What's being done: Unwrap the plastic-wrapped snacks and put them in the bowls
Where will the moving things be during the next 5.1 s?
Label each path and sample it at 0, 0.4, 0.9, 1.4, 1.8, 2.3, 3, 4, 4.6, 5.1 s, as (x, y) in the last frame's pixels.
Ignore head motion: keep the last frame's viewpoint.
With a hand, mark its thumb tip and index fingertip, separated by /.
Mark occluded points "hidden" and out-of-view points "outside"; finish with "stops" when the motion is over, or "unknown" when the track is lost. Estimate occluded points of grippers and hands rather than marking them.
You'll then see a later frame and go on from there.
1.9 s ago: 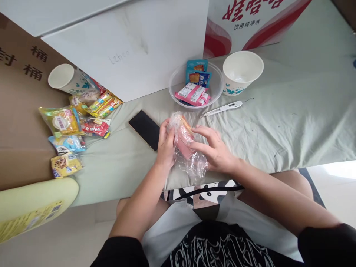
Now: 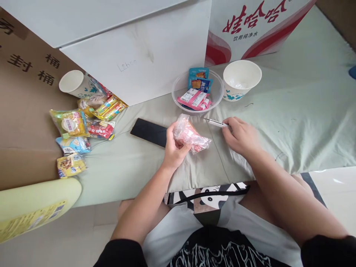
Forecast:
clear plastic wrap: (189, 135) (190, 132) (190, 133) (190, 133) (181, 131) (164, 127) (191, 139) (195, 142) stops
white utility knife: (220, 124) (213, 135) (209, 135) (206, 135) (204, 138) (205, 141) (206, 128) stops
left hand: (193, 143)/(179, 123) (197, 143)/(182, 124) (196, 144)/(183, 129) (196, 145)/(184, 132) (188, 142)/(170, 131) (170, 136)/(146, 127) (194, 153)/(180, 135) (177, 139)/(180, 139) (181, 142)/(177, 132) (176, 133)/(175, 138)
right hand: (224, 126)/(222, 126) (208, 140)/(203, 142) (200, 141)/(207, 139) (205, 139)/(205, 137) (208, 143)/(205, 141) (208, 145)/(204, 143) (200, 150)/(200, 136) (213, 140)/(210, 140) (212, 149)/(200, 144) (212, 151)/(203, 156)

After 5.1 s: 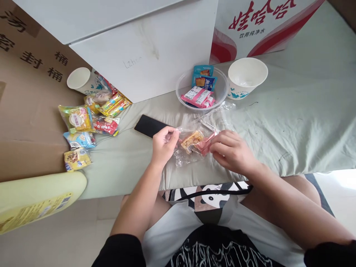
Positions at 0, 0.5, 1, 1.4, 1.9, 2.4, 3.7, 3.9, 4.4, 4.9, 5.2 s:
clear plastic wrap: (197, 139) (199, 148) (202, 141) (196, 146) (202, 150) (206, 153) (205, 148) (202, 152) (204, 140) (203, 145) (201, 147)
orange cake packet: (192, 140) (193, 143) (203, 153) (205, 144) (231, 125) (204, 90) stops
reddish snack packet: (207, 143) (210, 143) (215, 133) (220, 123) (229, 106) (219, 91) stops
left hand: (179, 130)/(178, 135) (182, 129)/(176, 139) (187, 133)/(183, 138) (174, 129)/(169, 142) (178, 133)/(172, 142) (180, 134)/(172, 143) (179, 131)/(178, 131) (171, 127)/(170, 131) (179, 132)/(170, 116) (180, 133)/(174, 120) (181, 134)/(176, 122)
right hand: (215, 148)/(206, 153) (203, 151)/(207, 140) (194, 169)/(199, 140) (206, 153)/(202, 137) (232, 133)/(233, 117) (225, 110)/(228, 88) (225, 121)/(231, 120) (233, 119)/(234, 126) (251, 104)/(246, 124) (233, 119)/(237, 115) (222, 127)/(227, 130)

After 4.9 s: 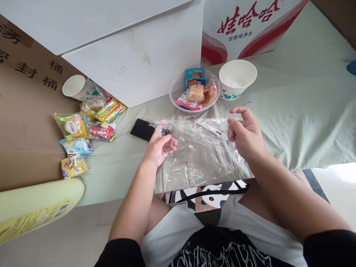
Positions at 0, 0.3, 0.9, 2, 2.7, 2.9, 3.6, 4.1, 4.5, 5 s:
clear plastic wrap: (197, 147) (196, 148) (196, 150) (196, 148) (195, 146) (194, 146) (190, 143) (199, 140) (184, 138) (186, 138)
left hand: (174, 136)/(169, 123) (175, 137)/(171, 125) (172, 136)/(169, 126) (167, 133)/(163, 126) (166, 133)/(163, 127) (164, 130)/(162, 127) (145, 122)/(145, 132) (165, 138)/(151, 117) (149, 131)/(142, 132) (155, 134)/(148, 124)
right hand: (225, 120)/(229, 117) (214, 129)/(220, 132) (218, 121)/(227, 135) (219, 122)/(225, 127) (221, 120)/(228, 120) (218, 124)/(224, 115) (223, 120)/(225, 111) (237, 110)/(247, 100) (213, 137)/(213, 131) (218, 126)/(216, 123)

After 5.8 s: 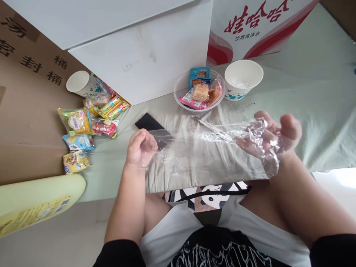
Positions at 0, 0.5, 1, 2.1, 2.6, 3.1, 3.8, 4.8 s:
clear plastic wrap: (209, 145) (189, 165) (193, 131) (209, 163) (207, 163) (206, 163) (201, 154) (189, 144)
left hand: (149, 132)/(147, 143) (136, 127)/(161, 127) (186, 141)/(188, 134) (182, 147)/(183, 148) (188, 147)/(182, 150) (189, 146)/(184, 150) (192, 145)/(184, 130) (183, 142)/(183, 140)
right hand: (269, 113)/(251, 127) (198, 167)/(204, 165) (201, 140)/(205, 140) (214, 135)/(210, 145) (206, 140)/(210, 147) (205, 142)/(208, 147) (203, 143)/(204, 136) (201, 145)/(206, 145)

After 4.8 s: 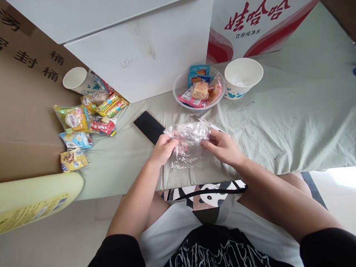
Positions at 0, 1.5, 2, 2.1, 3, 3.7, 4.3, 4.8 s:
clear plastic wrap: (188, 142) (195, 129) (192, 148) (168, 131) (250, 66) (250, 69) stops
orange cake packet: (200, 90) (200, 90) (200, 90) (200, 90) (200, 90) (198, 88) (189, 121) (187, 128)
left hand: (182, 141)/(182, 139) (170, 134)/(166, 137) (190, 150)/(189, 142) (174, 135)/(167, 132) (250, 70)/(247, 72) (204, 103)/(201, 88) (184, 117)/(191, 117) (189, 138)/(183, 125)
right hand: (200, 144)/(205, 143) (210, 138)/(211, 140) (201, 155)/(193, 150) (210, 135)/(202, 132) (262, 97)/(249, 99) (233, 112)/(225, 113) (219, 133)/(210, 125) (217, 133)/(210, 128)

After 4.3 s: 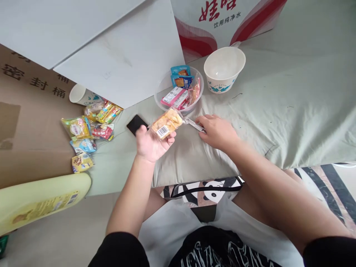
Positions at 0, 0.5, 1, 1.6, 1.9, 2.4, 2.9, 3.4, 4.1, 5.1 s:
orange cake packet: (166, 124) (172, 129) (170, 91) stops
white utility knife: (197, 126) (198, 129) (193, 129) (193, 130) (192, 130) (192, 129) (192, 124) (185, 133) (204, 119) (202, 122)
yellow plastic-wrapped snack: (82, 162) (82, 162) (82, 162) (98, 161) (106, 161) (120, 160) (159, 137) (158, 136) (165, 138) (170, 145)
left hand: (151, 122)/(168, 120) (167, 140)/(166, 127) (145, 108)/(135, 93) (99, 157)/(81, 150) (96, 165)/(77, 150) (109, 162)/(110, 149) (155, 146)/(158, 135) (150, 138)/(156, 131) (155, 138)/(162, 132) (154, 141)/(148, 138)
right hand: (204, 131)/(196, 124) (202, 132)/(196, 127) (202, 131)/(195, 127) (201, 133)/(195, 130) (201, 133)/(196, 130) (199, 133)/(194, 128) (200, 128)/(191, 125) (192, 136)/(186, 131) (215, 121)/(207, 120) (181, 147)/(176, 141)

